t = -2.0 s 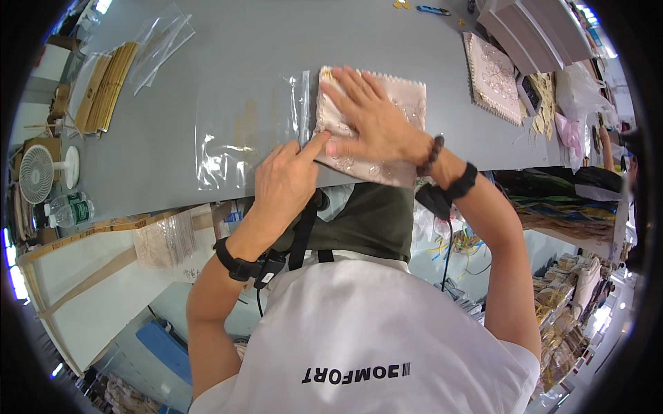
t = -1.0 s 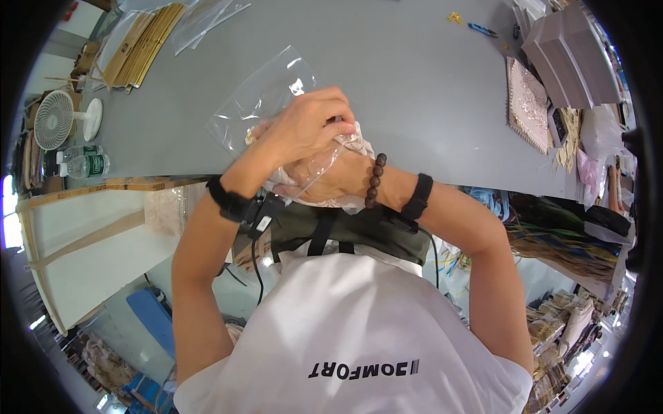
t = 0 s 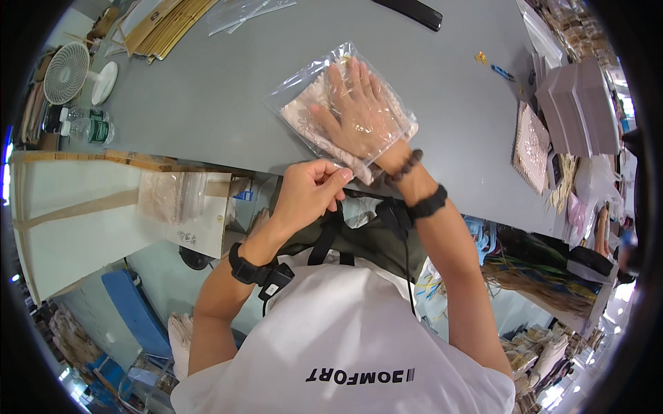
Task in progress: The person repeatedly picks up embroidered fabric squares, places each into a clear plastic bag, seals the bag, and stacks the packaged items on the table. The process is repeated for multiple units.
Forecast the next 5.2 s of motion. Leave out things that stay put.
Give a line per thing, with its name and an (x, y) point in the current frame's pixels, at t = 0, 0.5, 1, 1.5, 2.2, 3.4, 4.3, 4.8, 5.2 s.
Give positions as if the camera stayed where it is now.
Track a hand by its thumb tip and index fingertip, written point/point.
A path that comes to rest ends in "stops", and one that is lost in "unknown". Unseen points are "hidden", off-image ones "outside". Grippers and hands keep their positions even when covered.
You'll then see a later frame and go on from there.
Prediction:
pink embroidered fabric square: (347, 119) (345, 122) (322, 119) (322, 121) (319, 121) (346, 126) (342, 125) (323, 130) (307, 135)
clear plastic zip bag: (342, 112) (345, 122) (326, 121) (325, 122) (320, 122) (346, 129) (343, 129) (324, 133) (307, 138)
bagged pink embroidered fabric: (172, 196) (172, 196) (172, 196) (172, 196) (172, 196) (174, 191) (170, 197) (310, 128) (430, 77)
left hand: (350, 176)/(347, 185) (319, 123)/(314, 99) (329, 123)/(328, 88) (334, 135)/(331, 95) (345, 188)/(352, 202) (168, 208)/(172, 208) (168, 229)/(170, 228) (192, 212)/(189, 213) (164, 209)/(166, 213)
right hand: (312, 107)/(335, 65) (318, 131)/(330, 88) (320, 138)/(328, 95) (339, 178)/(352, 104) (357, 186)/(354, 190) (386, 161)/(385, 139) (383, 164)/(379, 141) (347, 136)/(357, 113) (466, 107)/(468, 87)

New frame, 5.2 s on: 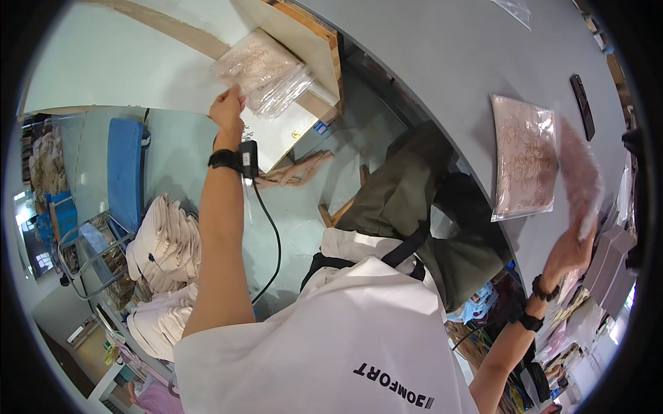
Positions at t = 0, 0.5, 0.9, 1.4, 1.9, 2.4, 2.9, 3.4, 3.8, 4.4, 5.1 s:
pink embroidered fabric square: (523, 157) (523, 157) (523, 157) (523, 157) (523, 157) (523, 157) (523, 157) (519, 156) (369, 149) (258, 72) (260, 72)
clear plastic zip bag: (523, 159) (523, 159) (523, 159) (523, 159) (523, 159) (523, 159) (523, 159) (519, 161) (373, 153) (260, 74) (262, 73)
bagged pink embroidered fabric: (580, 176) (549, 177) (548, 180) (547, 176) (540, 179) (528, 159) (517, 149) (485, 137) (357, 143) (258, 71) (261, 71)
left hand: (237, 86)/(235, 91) (237, 94)/(237, 97) (246, 100)/(246, 104) (227, 103)/(227, 104) (229, 97)/(226, 95) (456, 153)/(459, 137) (508, 80)/(506, 50) (450, 147)/(426, 119) (322, 156)/(321, 145) (238, 77)/(241, 76) (240, 83)/(243, 86)
right hand: (581, 213)/(592, 204) (541, 225)/(548, 198) (539, 225)/(547, 197) (538, 227)/(546, 196) (534, 224)/(543, 195) (527, 203)/(547, 171) (536, 151)/(548, 141) (506, 154)/(532, 143) (503, 148)/(508, 137) (502, 172)/(502, 158) (505, 177)/(505, 163)

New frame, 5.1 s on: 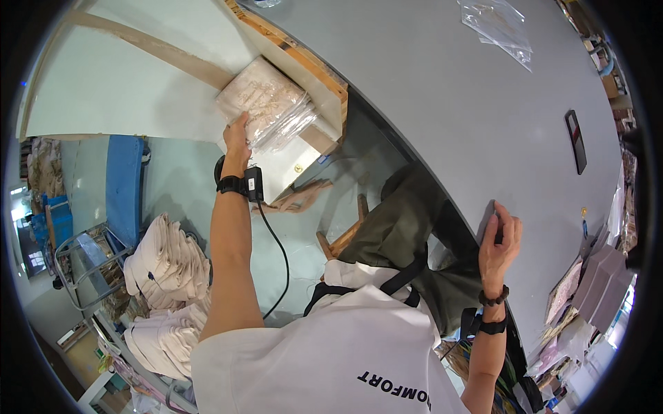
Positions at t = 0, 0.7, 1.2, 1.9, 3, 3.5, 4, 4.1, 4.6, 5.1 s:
bagged pink embroidered fabric: (265, 101) (286, 118) stops
pink embroidered fabric square: (564, 290) (564, 290) (564, 290) (564, 289) (545, 265) stops
clear plastic zip bag: hidden (504, 39) (504, 39) (502, 58) (529, 158) stops
left hand: (245, 112)/(246, 115) (295, 74)/(292, 55) (475, 63)/(483, 56) (466, 60)/(466, 56) (522, 234)/(529, 228) (502, 249)/(512, 243) (518, 238)/(524, 227) (523, 239)/(523, 232) (491, 268)/(486, 265) (484, 265)/(483, 266)
right hand: (496, 217)/(496, 205) (485, 219)/(488, 206) (501, 247)/(511, 239) (552, 280)/(553, 279) (566, 241)/(567, 235) (566, 198)/(566, 195) (562, 222)/(565, 213) (544, 245)/(550, 236) (503, 281)/(509, 273) (495, 285)/(502, 273)

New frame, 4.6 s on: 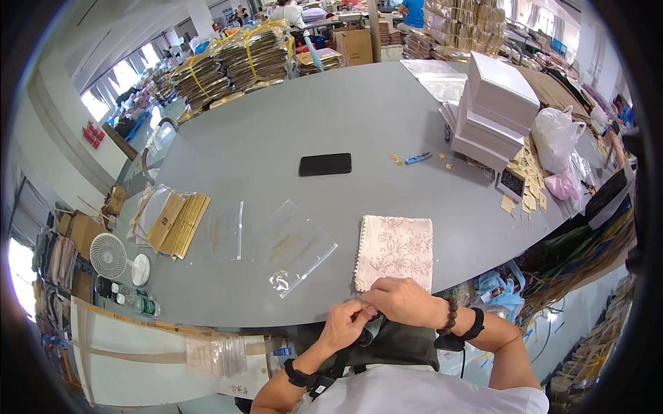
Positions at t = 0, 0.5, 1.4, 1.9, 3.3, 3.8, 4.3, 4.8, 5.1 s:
pink embroidered fabric square: (395, 254) (395, 254) (395, 254) (395, 252) (395, 256) (395, 256) (394, 273) (399, 274) (384, 270)
clear plastic zip bag: (291, 248) (291, 248) (291, 248) (291, 248) (313, 258) (284, 256) (282, 265) (307, 267) (307, 267)
small gold sticker: hidden hidden (369, 306) (360, 276) (366, 275) (366, 275) hidden hidden hidden
left hand: (369, 308)/(368, 309) (363, 313)/(367, 313) (364, 314)/(366, 319) (355, 281)/(355, 276) (288, 305)/(287, 301) (283, 304)/(281, 302) (305, 295)/(303, 283) (341, 285)/(339, 264) (343, 276)/(337, 268)
right hand: (374, 307)/(367, 301) (378, 313)/(364, 307) (379, 313)/(374, 309) (371, 276)/(367, 272) (313, 304)/(311, 297) (391, 228)/(394, 211) (370, 286)/(356, 266) (368, 281)/(362, 259) (351, 277)/(340, 255)

